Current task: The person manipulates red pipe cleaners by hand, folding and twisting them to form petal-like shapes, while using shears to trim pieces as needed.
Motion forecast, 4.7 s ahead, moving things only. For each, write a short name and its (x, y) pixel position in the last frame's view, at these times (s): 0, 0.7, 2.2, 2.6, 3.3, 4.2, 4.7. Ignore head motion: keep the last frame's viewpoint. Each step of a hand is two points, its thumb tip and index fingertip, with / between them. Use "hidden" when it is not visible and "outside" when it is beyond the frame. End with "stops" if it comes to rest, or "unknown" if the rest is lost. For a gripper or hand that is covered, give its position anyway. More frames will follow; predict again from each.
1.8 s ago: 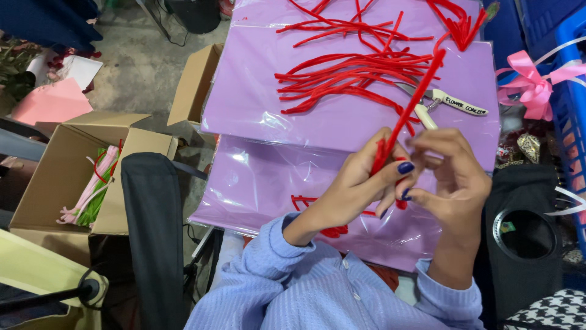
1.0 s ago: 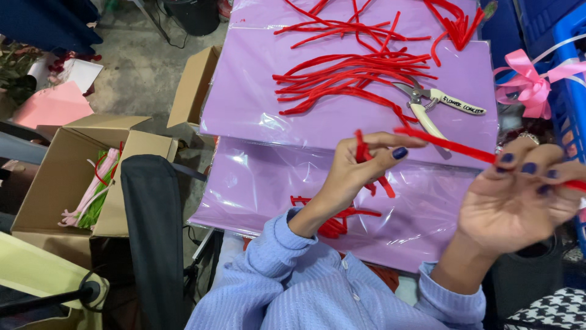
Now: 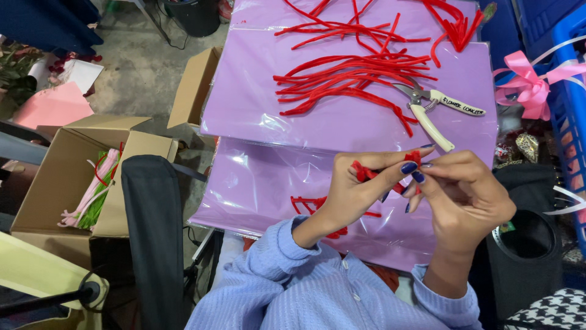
bunch of folded red pipe cleaners: (363, 173) (363, 161) (362, 166) (361, 165) (366, 171) (362, 154) (330, 125)
red pipe cleaner: (412, 161) (383, 145) (380, 139) (378, 143) (386, 140) (366, 135) hidden
left hand: (408, 166)/(421, 148) (364, 126)/(377, 113) (359, 129)/(376, 116) (356, 129)/(373, 115) (364, 134)/(381, 120) (354, 120)/(376, 120) (300, 110)/(316, 122)
right hand: (415, 170)/(427, 170) (396, 160)/(403, 143) (405, 146)/(405, 145) (390, 152)/(403, 148) (413, 152)/(418, 139) (383, 151)/(385, 148) (403, 210)/(394, 202)

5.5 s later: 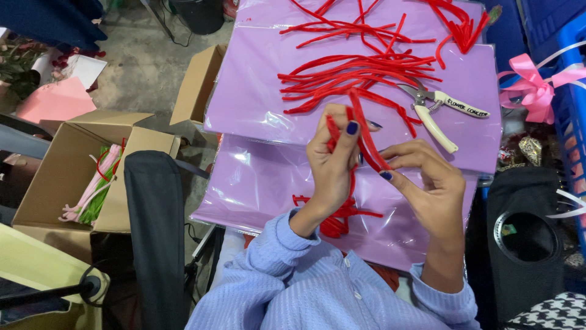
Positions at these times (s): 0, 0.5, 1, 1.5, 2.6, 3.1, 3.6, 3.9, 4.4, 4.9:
bunch of folded red pipe cleaners: (333, 136) (323, 134) (365, 155) (375, 169) (359, 139) (355, 137) (358, 136) (357, 140) (346, 141) (346, 131)
red pipe cleaner: (366, 138) (364, 148) (454, 172) (411, 188) (409, 153) (401, 150) (405, 145) (388, 140) hidden hidden
red pipe cleaner: hidden hidden hidden hidden (402, 174) (407, 172) (399, 173) (405, 184) (493, 174) (418, 162)
left hand: (353, 119)/(370, 121) (354, 120)/(359, 109) (396, 151)/(390, 163) (406, 165)/(401, 177) (389, 138)/(384, 143) (385, 133)/(378, 138) (390, 137)/(392, 133) (372, 119)/(384, 131) (347, 110)/(354, 130) (371, 122)/(388, 122)
right hand: (377, 171)/(383, 166) (386, 173)/(388, 172) (484, 164)/(477, 157) (422, 164)/(430, 161) (405, 159)/(429, 141) (416, 155)/(422, 143) (422, 154)/(418, 151) (413, 167)/(415, 161) (529, 215)/(514, 189) (443, 161)/(418, 155)

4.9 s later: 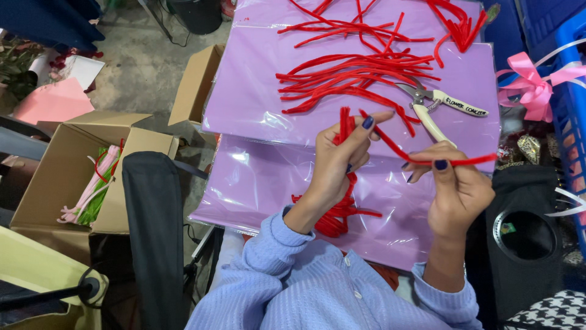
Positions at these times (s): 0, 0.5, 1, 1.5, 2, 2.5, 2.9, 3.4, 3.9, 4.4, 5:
bunch of folded red pipe cleaners: (344, 130) (378, 159) (379, 159) (380, 160) (351, 140) (349, 139) (367, 137) (354, 146) (356, 140) (375, 154) (360, 148)
red pipe cleaner: (417, 160) (402, 186) (400, 190) (403, 194) (393, 158) (387, 156) (393, 156) (361, 178) (423, 180) (426, 175) (391, 150)
left hand: (369, 121)/(386, 121) (411, 163)/(417, 151) (415, 169)/(421, 151) (410, 175)/(413, 163) (381, 140)/(388, 139) (377, 138)/(387, 140) (384, 131)/(402, 136) (356, 118)/(359, 126) (362, 123)/(372, 122) (405, 164)/(418, 149) (397, 147)/(395, 131)
right hand: (441, 159)/(416, 154) (409, 167)/(403, 198) (403, 169)/(401, 204) (403, 169)/(407, 206) (394, 166)/(402, 144) (395, 164)/(399, 158) (394, 162)/(399, 158) (368, 176)/(360, 178) (450, 174)/(459, 173) (452, 164)/(463, 158) (402, 160)/(420, 166)

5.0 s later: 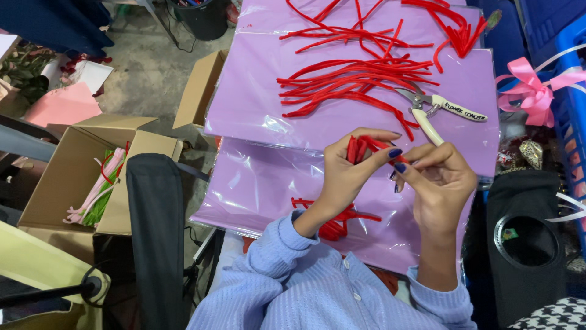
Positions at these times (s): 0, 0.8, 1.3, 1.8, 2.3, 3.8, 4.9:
bunch of folded red pipe cleaners: (358, 150) (359, 152) (344, 137) (305, 107) (304, 106) (289, 99) (307, 129)
long red pipe cleaner: (355, 95) (355, 95) (355, 95) (360, 100) (347, 102) (343, 101) (430, 89)
left hand: (394, 150)/(393, 134) (397, 153)/(398, 136) (353, 114)/(359, 137) (314, 115)/(309, 108) (312, 112)/(310, 106) (308, 102)/(296, 89) (327, 124)/(337, 116)
right hand: (400, 163)/(418, 169) (395, 165)/(404, 158) (394, 151)/(394, 145) (375, 155)/(372, 152) (373, 143)/(383, 121) (350, 112)/(356, 91) (402, 128)/(401, 84)

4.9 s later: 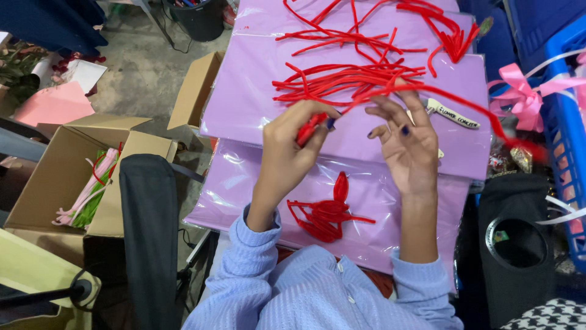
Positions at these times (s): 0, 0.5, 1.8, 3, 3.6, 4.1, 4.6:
bunch of folded red pipe cleaners: (309, 129) (292, 120) (359, 184) (371, 206) (360, 201) (347, 179) (364, 191)
long red pipe cleaner: (430, 91) (422, 133) (383, 169) (385, 174) (402, 172) (394, 163) (400, 162)
left hand: (329, 124)/(340, 116) (321, 119)/(329, 114) (371, 168)/(388, 159) (387, 192)/(392, 187) (382, 197)/(392, 204) (373, 175)/(385, 183) (390, 186)/(397, 189)
right hand: (403, 129)/(401, 86) (396, 123)/(383, 113) (379, 152)/(377, 146) (397, 132)/(396, 130) (427, 134)/(430, 133) (431, 130)/(426, 120) (422, 127)/(425, 121)

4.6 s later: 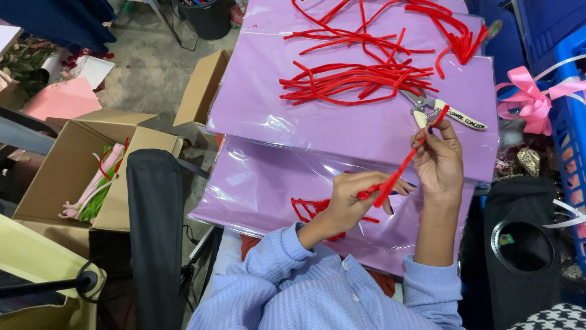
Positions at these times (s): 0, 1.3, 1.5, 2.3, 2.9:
bunch of folded red pipe cleaners: (369, 192) (357, 240) (360, 244) (372, 262) (379, 282)
long red pipe cleaner: (406, 163) (408, 183) (410, 186) (407, 195) (409, 201)
left hand: (396, 186)/(403, 190) (393, 239)/(417, 231) (396, 240)/(421, 237) (393, 256)/(411, 268) (395, 287)/(402, 284)
right hand: (429, 129)/(431, 123) (441, 127)/(443, 119) (450, 125)/(448, 118) (471, 129)/(469, 117) (468, 128)/(473, 117)

